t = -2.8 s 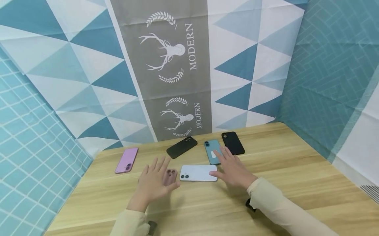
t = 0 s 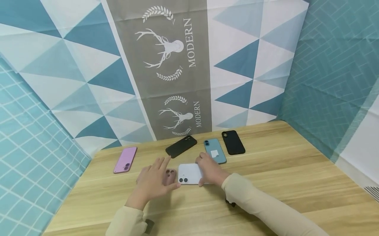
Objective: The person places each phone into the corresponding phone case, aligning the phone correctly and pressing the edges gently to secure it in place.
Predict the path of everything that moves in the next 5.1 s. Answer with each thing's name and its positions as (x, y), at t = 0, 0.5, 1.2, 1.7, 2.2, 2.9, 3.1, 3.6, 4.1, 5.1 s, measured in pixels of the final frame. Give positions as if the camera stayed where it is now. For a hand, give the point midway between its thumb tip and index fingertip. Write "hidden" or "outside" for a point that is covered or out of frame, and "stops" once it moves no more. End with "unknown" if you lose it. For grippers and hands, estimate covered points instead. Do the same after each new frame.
white phone: (194, 174) (200, 177) (201, 181) (200, 182) (200, 182) (198, 180) (198, 180) (198, 181) (196, 183) (200, 169)
right hand: (194, 176) (197, 174) (198, 180) (198, 181) (198, 181) (196, 180) (196, 180) (197, 181) (198, 182) (200, 170)

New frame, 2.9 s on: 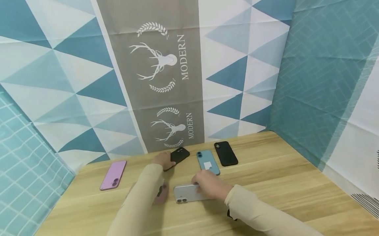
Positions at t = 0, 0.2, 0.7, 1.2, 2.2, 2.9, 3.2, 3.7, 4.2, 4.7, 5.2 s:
white phone: (193, 193) (193, 193) (194, 193) (192, 195) (196, 180) (197, 170) (198, 165) (198, 162) (198, 153) (203, 141) (203, 136)
black phone case: (176, 157) (176, 157) (179, 154) (179, 152) (170, 155) (166, 150) (164, 142) (160, 146) (155, 142) (158, 140) (159, 140)
left hand: (168, 159) (168, 159) (171, 155) (170, 155) (163, 155) (161, 149) (158, 143) (155, 147) (151, 143) (154, 140) (155, 140)
right hand: (191, 193) (191, 192) (192, 193) (194, 194) (195, 182) (198, 172) (198, 166) (198, 162) (199, 153) (205, 140) (206, 136)

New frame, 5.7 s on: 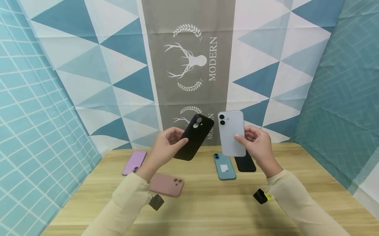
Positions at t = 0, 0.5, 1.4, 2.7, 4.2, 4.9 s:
white phone: (232, 134) (229, 135) (220, 140) hidden hidden hidden
black phone case: (194, 137) (193, 135) (202, 142) (205, 150) (204, 156) (203, 157)
left hand: (183, 139) (182, 137) (190, 143) (196, 148) (195, 153) (195, 155)
right hand: (235, 133) (233, 134) (217, 139) (214, 143) (209, 160) (208, 161)

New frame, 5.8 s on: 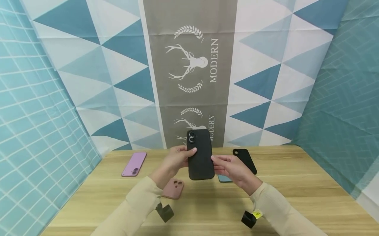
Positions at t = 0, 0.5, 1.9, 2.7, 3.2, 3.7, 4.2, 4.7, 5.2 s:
black phone case: (200, 154) (195, 154) (194, 160) (193, 161) (194, 163) (194, 161) (193, 163) (199, 166) (204, 161)
left hand: (194, 151) (188, 152) (187, 157) (186, 158) (187, 159) (186, 159) (186, 159) (192, 160) (197, 164)
right hand: (208, 159) (204, 168) (203, 173) (203, 174) (203, 175) (203, 176) (203, 174) (204, 170) (209, 164)

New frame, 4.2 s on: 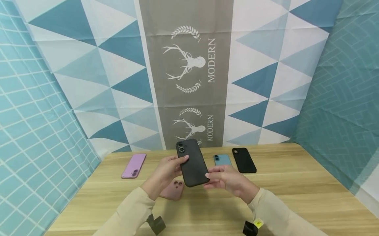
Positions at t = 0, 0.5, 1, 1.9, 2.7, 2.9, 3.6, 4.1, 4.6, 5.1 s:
black phone case: (192, 163) (199, 166) (204, 161) (206, 157) (209, 165) (209, 165) (204, 173) (204, 174) (203, 177) (203, 179)
left hand: (185, 160) (192, 160) (197, 164) (198, 175) (197, 183) (197, 181) (196, 166) (196, 168) stops
right hand: (203, 174) (203, 169) (209, 163) (210, 161) (215, 154) (216, 155) (209, 160) (208, 159) (211, 154) (211, 156)

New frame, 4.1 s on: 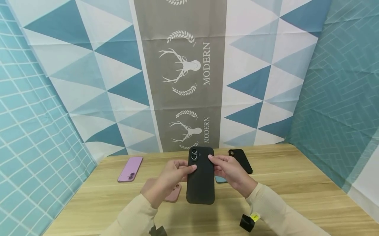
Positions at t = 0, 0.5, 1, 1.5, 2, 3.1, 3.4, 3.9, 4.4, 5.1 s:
black phone case: (201, 175) (199, 178) (199, 180) (200, 180) (201, 181) (198, 166) (200, 168) stops
left hand: (192, 169) (192, 170) (193, 172) (194, 174) (195, 174) (190, 159) (191, 162) (187, 152) (185, 151) (183, 149)
right hand: (204, 160) (207, 155) (207, 157) (207, 158) (208, 160) (202, 174) (202, 176) (202, 176) (205, 177) (206, 175)

